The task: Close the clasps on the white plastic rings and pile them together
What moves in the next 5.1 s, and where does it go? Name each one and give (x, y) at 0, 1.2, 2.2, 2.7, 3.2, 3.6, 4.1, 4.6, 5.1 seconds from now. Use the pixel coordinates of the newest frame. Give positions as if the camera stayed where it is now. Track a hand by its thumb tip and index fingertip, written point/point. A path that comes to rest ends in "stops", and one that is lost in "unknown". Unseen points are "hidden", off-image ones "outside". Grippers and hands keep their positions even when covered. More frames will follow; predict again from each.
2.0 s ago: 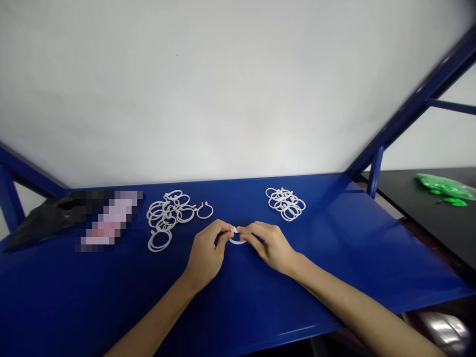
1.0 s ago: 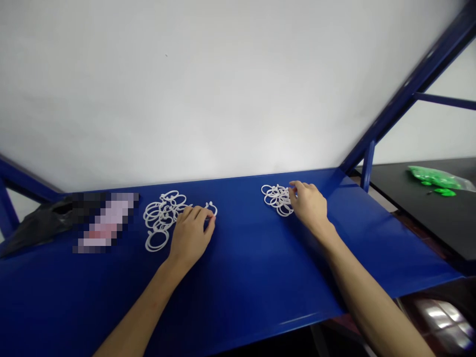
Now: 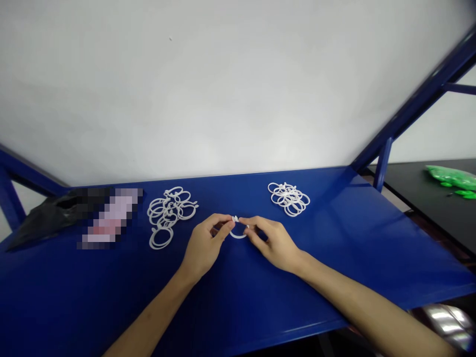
white plastic clasp ring: (187, 211) (197, 211) (239, 229) (240, 235) (293, 194) (272, 199) (264, 198) stops
white plastic clasp ring: hidden hidden (187, 217) (187, 217) (193, 215) (222, 209) (244, 220) (242, 231) (242, 234)
left hand: (234, 221)/(234, 221) (201, 212)/(202, 211) (237, 223)/(240, 221) (239, 229)/(246, 224) (196, 217)/(193, 218) (223, 218)/(225, 219) (233, 216)/(233, 211) (238, 223)/(242, 220) (240, 227)/(243, 227)
right hand: (247, 231)/(238, 224) (298, 186)/(296, 186) (247, 229)/(244, 226) (248, 234)/(242, 236) (291, 188)/(288, 186) (271, 201)/(267, 198) (252, 218)/(250, 214) (249, 232)/(244, 234) (247, 235)/(241, 237)

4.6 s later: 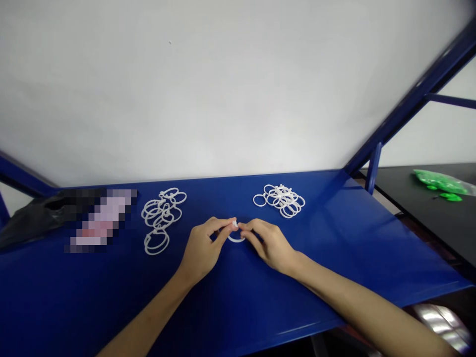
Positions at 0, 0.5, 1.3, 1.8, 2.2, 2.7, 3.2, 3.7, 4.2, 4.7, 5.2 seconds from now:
white plastic clasp ring: hidden hidden hidden (231, 221) (236, 223) (242, 227) (234, 231) (245, 223) (270, 205) stops
white plastic clasp ring: hidden hidden hidden (228, 220) (230, 219) (208, 214) (209, 213) (209, 213) (208, 215) (236, 219) (236, 226)
left hand: (234, 225)/(238, 222) (235, 229)/(239, 229) (183, 208)/(180, 211) (234, 232)/(234, 234) (228, 226)/(228, 219) (212, 219)/(212, 215) (231, 223)/(233, 222) (232, 227)/(235, 218) (210, 220)/(210, 222) (230, 230)/(234, 230) (231, 222)/(233, 223)
right hand: (244, 233)/(239, 235) (242, 236)/(237, 239) (269, 195)/(266, 189) (235, 226)/(233, 226) (241, 222)/(235, 219) (244, 218)/(238, 217) (237, 230)/(234, 232) (247, 221)/(238, 222) (273, 195)/(270, 187) (241, 224)/(240, 220) (242, 227)/(235, 223)

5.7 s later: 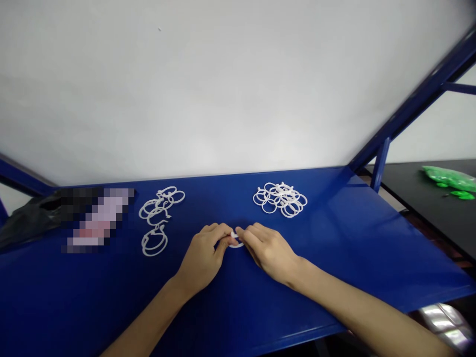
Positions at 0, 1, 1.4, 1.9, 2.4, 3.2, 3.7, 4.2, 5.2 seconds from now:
white plastic clasp ring: (236, 239) (275, 218) stops
white plastic clasp ring: (155, 239) (172, 221) (179, 213) (195, 215) (219, 227) (232, 239) (279, 205) hidden hidden
white plastic clasp ring: (155, 245) (155, 245) (155, 245) (155, 245) (155, 245) (155, 245) (160, 245) (164, 245) (236, 236)
left hand: (231, 234)/(233, 245) (175, 217)/(172, 211) (185, 211)/(189, 201) (199, 211)/(198, 203) (218, 218)/(218, 214) (232, 231)/(231, 229) (192, 222)/(195, 204) (164, 232)/(168, 221) (230, 228)/(229, 226)
right hand: (244, 240)/(236, 235) (281, 199)/(280, 199) (271, 209)/(270, 206) (278, 204)/(278, 205) (279, 202)/(277, 200) (242, 240)/(235, 241) (272, 206)/(266, 204) (283, 202)/(279, 200) (242, 236)/(237, 228)

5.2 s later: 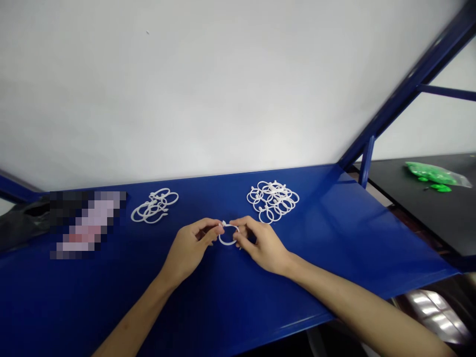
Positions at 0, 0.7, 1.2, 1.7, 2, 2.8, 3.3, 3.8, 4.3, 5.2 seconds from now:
white plastic clasp ring: (228, 234) (240, 227) (277, 196) hidden hidden hidden hidden hidden hidden hidden
white plastic clasp ring: hidden hidden hidden hidden (172, 203) (233, 222) (231, 226) (227, 233) (229, 235) (290, 192)
left hand: (223, 227)/(223, 225) (222, 223)/(225, 217) (157, 199)/(159, 196) (151, 206)/(150, 202) (178, 208)/(175, 207) (225, 229)/(223, 218) (224, 221)/(224, 215) (225, 227)/(228, 222) (225, 228)/(230, 224) (183, 210)/(181, 200)
right hand: (235, 234)/(230, 227) (245, 220)/(237, 220) (273, 193)/(269, 192) (266, 198)/(261, 196) (251, 213)/(246, 211) (241, 223)/(237, 215) (239, 228)/(231, 217) (236, 236)/(227, 235) (238, 237)/(229, 240) (284, 187)/(280, 188)

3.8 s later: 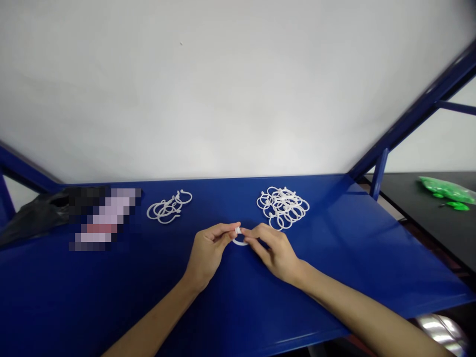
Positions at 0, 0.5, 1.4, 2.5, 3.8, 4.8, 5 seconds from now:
white plastic clasp ring: (240, 236) (242, 239) (301, 200) hidden hidden hidden hidden
white plastic clasp ring: (184, 197) (184, 197) (184, 197) (203, 210) (242, 236) (273, 192) hidden
left hand: (238, 230)/(240, 225) (237, 232)/(242, 228) (195, 210)/(193, 200) (207, 216)/(203, 212) (234, 229)/(236, 237) (185, 213)/(182, 207) (185, 213)/(181, 208)
right hand: (249, 240)/(241, 239) (250, 242)/(241, 244) (296, 195)/(291, 195) (276, 186)/(273, 188) (249, 239)/(236, 235) (272, 187)/(270, 189) (273, 188)/(270, 189)

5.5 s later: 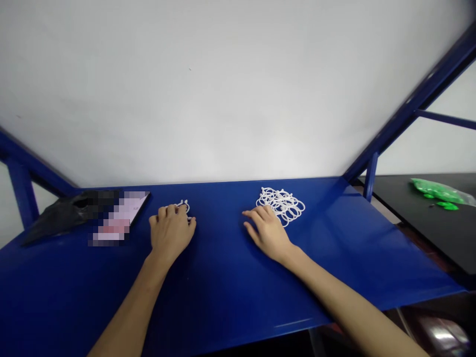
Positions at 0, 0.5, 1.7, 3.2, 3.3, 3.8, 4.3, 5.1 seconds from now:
white plastic clasp ring: hidden (199, 220) (242, 234) (288, 198) hidden hidden hidden hidden
white plastic clasp ring: hidden (201, 213) (216, 221) (205, 217) (215, 214) (239, 225) (239, 229) (239, 240)
left hand: (191, 216)/(186, 210) (212, 213)/(205, 204) (220, 223)/(221, 219) (208, 221)/(212, 217) (215, 221)/(217, 222) (238, 237)/(239, 244) (234, 225)/(236, 227) (234, 237)/(240, 241)
right hand: (247, 222)/(241, 214) (241, 234)/(235, 223) (244, 228)/(237, 228) (284, 193)/(283, 186) (278, 196)/(276, 189) (245, 225)/(244, 222) (244, 229)/(242, 229) (244, 240)/(238, 244)

